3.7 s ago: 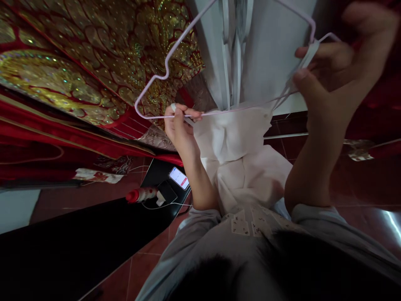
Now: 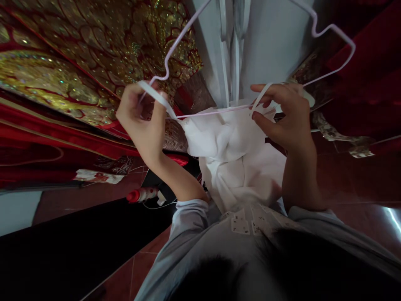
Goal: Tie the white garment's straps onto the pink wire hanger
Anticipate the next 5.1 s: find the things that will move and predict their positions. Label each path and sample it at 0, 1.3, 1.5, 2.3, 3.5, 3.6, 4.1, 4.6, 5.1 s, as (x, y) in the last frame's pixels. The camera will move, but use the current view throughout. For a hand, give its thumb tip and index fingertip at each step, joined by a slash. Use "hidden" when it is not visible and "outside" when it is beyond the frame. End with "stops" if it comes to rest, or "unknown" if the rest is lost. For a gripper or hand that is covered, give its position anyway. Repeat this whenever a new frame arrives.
pink wire hanger: (241, 57) (238, 56) (238, 55) (244, 56) (241, 57) (242, 57) (234, 55) (230, 56) (230, 57)
left hand: (163, 94)/(156, 89) (171, 113)/(159, 111) (170, 111)/(158, 111) (168, 106)/(159, 109) (117, 107)/(114, 88) (122, 110)/(120, 97) (168, 106)/(183, 116) (165, 105)/(179, 119) (160, 107)/(176, 122)
right hand: (250, 115)/(249, 92) (292, 87)/(335, 36) (288, 92)/(330, 44) (264, 95)/(271, 71) (237, 119)/(229, 110) (237, 119)/(230, 110) (242, 115)/(235, 104) (265, 107)/(270, 84) (271, 98)/(266, 88)

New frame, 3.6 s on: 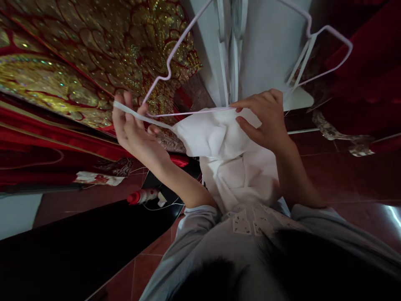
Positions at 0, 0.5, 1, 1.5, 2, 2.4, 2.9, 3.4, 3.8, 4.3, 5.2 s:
pink wire hanger: (241, 57) (233, 55) (228, 56) (229, 57) (229, 58) (226, 58) (227, 56) (236, 55) (233, 56) (239, 55) (246, 55)
left hand: (122, 112)/(119, 98) (168, 107)/(183, 117) (164, 106)/(179, 120) (160, 108)/(176, 122) (158, 112)/(174, 122) (159, 110)/(177, 122) (163, 109)/(179, 125) (167, 106)/(181, 124) (163, 116)/(171, 118) (140, 127)/(136, 113) (129, 118)/(154, 116)
right hand: (237, 119)/(229, 110) (242, 115)/(234, 104) (265, 106)/(270, 84) (270, 98)/(265, 88) (269, 91)/(280, 88) (277, 86)/(280, 93) (319, 59)/(360, 1) (259, 103)/(253, 96) (249, 107)/(238, 111) (252, 107)/(243, 110) (256, 107)/(246, 110)

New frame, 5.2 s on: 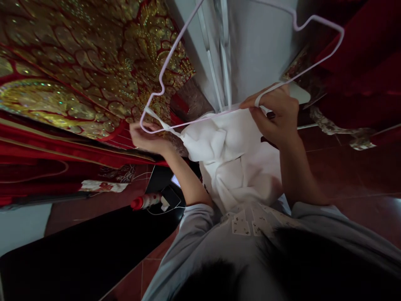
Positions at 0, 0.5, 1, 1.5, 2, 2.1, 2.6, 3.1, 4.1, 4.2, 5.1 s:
pink wire hanger: (233, 60) (231, 60) (233, 61) (227, 61) (227, 61) (227, 61) (227, 59) (226, 59) (228, 65) (226, 65) (220, 66)
right hand: (248, 109)/(239, 112) (248, 108)/(238, 111) (252, 109)/(233, 112) (251, 108)/(232, 108) (243, 116)/(232, 112) (242, 116)/(231, 112) (237, 121)/(230, 115) (353, 40)/(340, 42) (227, 120)/(218, 114) (229, 119)/(218, 114) (246, 120)/(242, 103)

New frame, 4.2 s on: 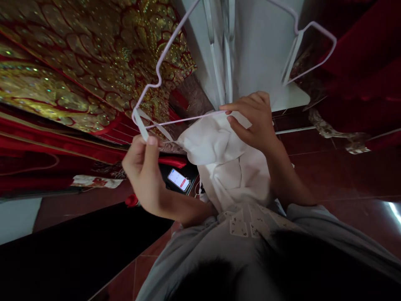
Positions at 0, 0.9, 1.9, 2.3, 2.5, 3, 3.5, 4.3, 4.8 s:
pink wire hanger: (231, 60) (226, 60) (228, 56) (230, 55) (232, 56) (241, 54) (243, 54) (234, 55) (232, 56)
white garment with straps: (228, 159) (229, 155) (231, 157) (237, 152) (235, 156) (230, 156) (232, 155) (234, 155) (238, 153)
left hand: (155, 133)/(162, 146) (158, 114)/(178, 129) (166, 108)/(175, 128) (173, 109)/(178, 129) (176, 110)/(180, 125) (135, 135)/(127, 127) (176, 100)/(170, 100) (175, 109)/(178, 110) (171, 104)/(178, 113)
right hand: (230, 117)/(220, 111) (249, 119)/(246, 101) (283, 74)/(283, 33) (256, 75)/(248, 46) (235, 121)/(232, 97) (251, 123)/(252, 116) (246, 123)/(250, 119) (241, 126)/(244, 113) (334, 58)/(361, 22)

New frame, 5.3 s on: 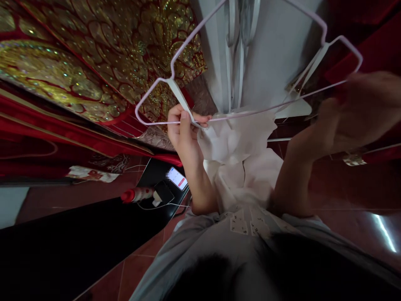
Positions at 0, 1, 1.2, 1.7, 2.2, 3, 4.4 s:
pink wire hanger: (247, 62) (237, 61) (237, 62) (237, 63) (235, 60) (225, 59) (231, 60)
left hand: (181, 105)/(185, 113) (134, 112)/(138, 94) (133, 106)/(133, 86) (146, 118)/(132, 100) (191, 107)/(202, 124) (181, 106)/(194, 123) (120, 110)/(126, 108)

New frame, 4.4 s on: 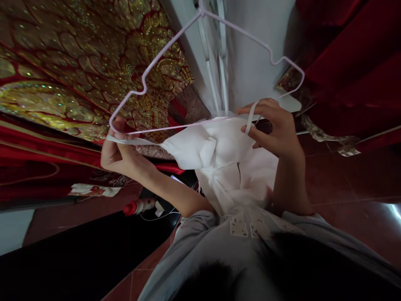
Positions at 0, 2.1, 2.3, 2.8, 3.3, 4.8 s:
pink wire hanger: (208, 74) (211, 74) (217, 72) stops
left hand: (113, 128)/(118, 125) (168, 115)/(171, 123) (169, 116)/(172, 123) (177, 124)/(188, 131) (88, 129)/(109, 108) (148, 88)/(154, 97)

